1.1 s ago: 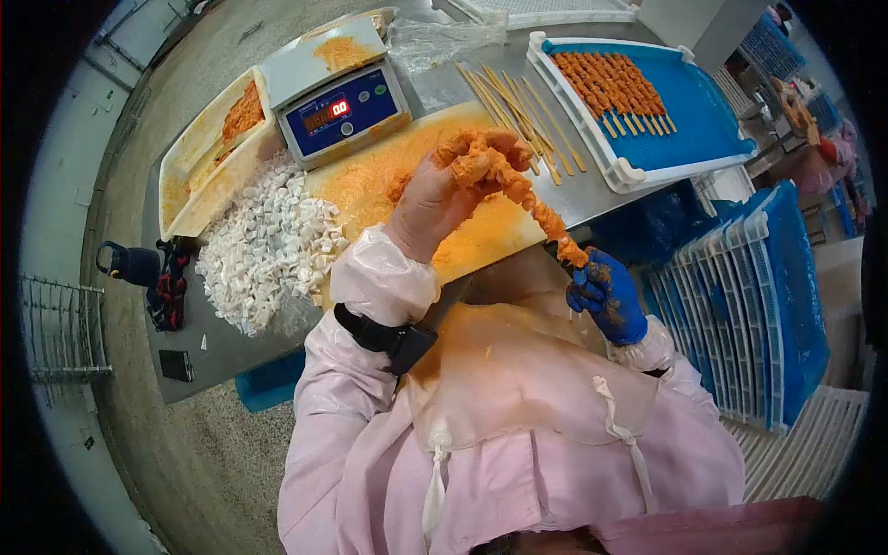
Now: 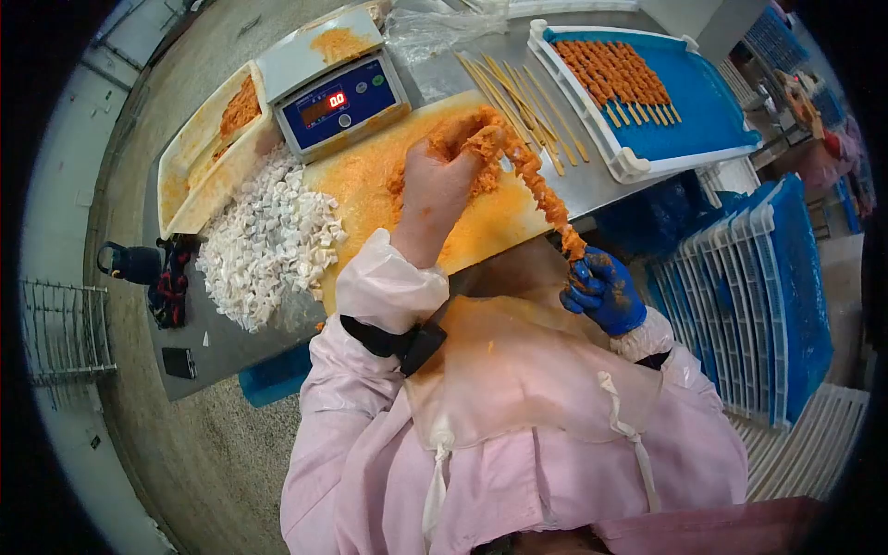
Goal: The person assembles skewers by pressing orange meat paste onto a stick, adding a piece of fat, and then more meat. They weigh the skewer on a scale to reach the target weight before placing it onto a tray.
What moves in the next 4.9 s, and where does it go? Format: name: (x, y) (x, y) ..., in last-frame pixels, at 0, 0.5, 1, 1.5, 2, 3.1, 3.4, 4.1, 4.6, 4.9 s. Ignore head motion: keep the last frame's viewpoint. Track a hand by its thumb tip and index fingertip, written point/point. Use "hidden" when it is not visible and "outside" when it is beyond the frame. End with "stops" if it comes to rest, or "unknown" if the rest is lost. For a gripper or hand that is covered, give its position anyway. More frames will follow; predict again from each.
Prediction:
orange meat skewer: (536, 182) (561, 170) (560, 163) (553, 149) (690, 72) (661, 76) stops
bare bamboo skewer: hidden hidden hidden hidden hidden hidden hidden hidden (532, 122) (511, 186)
handful of orange meat: (479, 142) (503, 161) (547, 199) (538, 176) (502, 168) (520, 145) (512, 151) (483, 219) (404, 243) (398, 201)
left hand: (486, 133)/(492, 120) (510, 155)/(523, 149) (565, 203)/(575, 204) (544, 168)/(547, 162) (498, 152)/(514, 153) (516, 134)/(528, 143) (515, 142)/(525, 148) (494, 221)/(504, 216) (413, 252)/(417, 235) (425, 218)/(412, 204)
right hand: (589, 255)/(589, 267) (590, 246)/(598, 269) (586, 235)/(594, 260) (587, 235)/(595, 258) (708, 108)/(702, 113) (679, 117)/(679, 106) (678, 112)/(680, 106) (537, 119)/(542, 117) (564, 152)/(559, 153) (571, 224)/(565, 222)

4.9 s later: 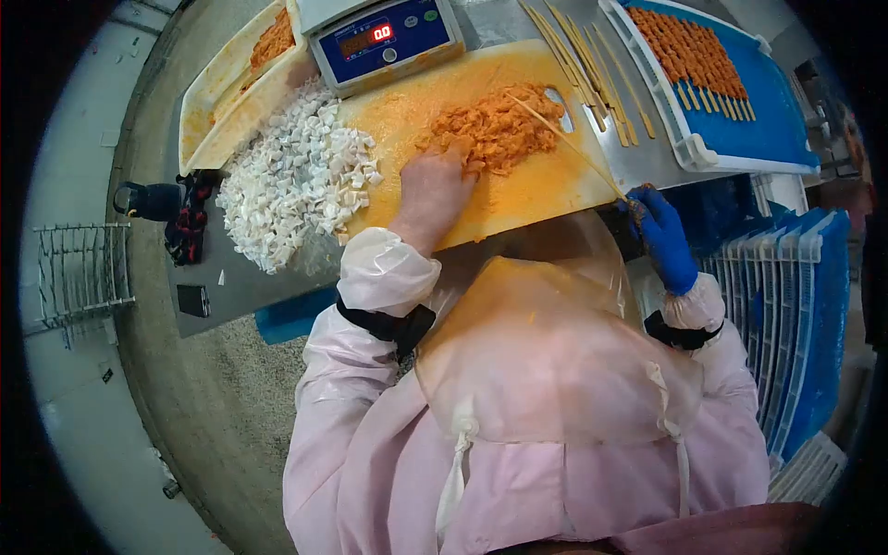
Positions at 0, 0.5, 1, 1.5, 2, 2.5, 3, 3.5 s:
bare bamboo skewer: (572, 148) (562, 171) (567, 168) (559, 169) (558, 178) (556, 189) (554, 218) (555, 223)
handful of orange meat: (444, 147) (449, 146) (421, 148) (441, 158) (447, 149) (444, 185) (451, 197) (445, 202)
left hand: (472, 169)/(460, 151) (472, 167)/(460, 151) (429, 160)/(428, 143) (453, 169)/(449, 151) (472, 173)/(460, 159) (458, 201)/(467, 183) (464, 217)/(468, 194) (458, 218)/(462, 200)
right hand: (632, 204)/(624, 200) (621, 225)/(614, 227) (623, 219)/(616, 221) (618, 222)/(612, 224) (617, 230)/(611, 233) (615, 241)/(607, 240) (632, 246)/(621, 239) (632, 247)/(623, 241)

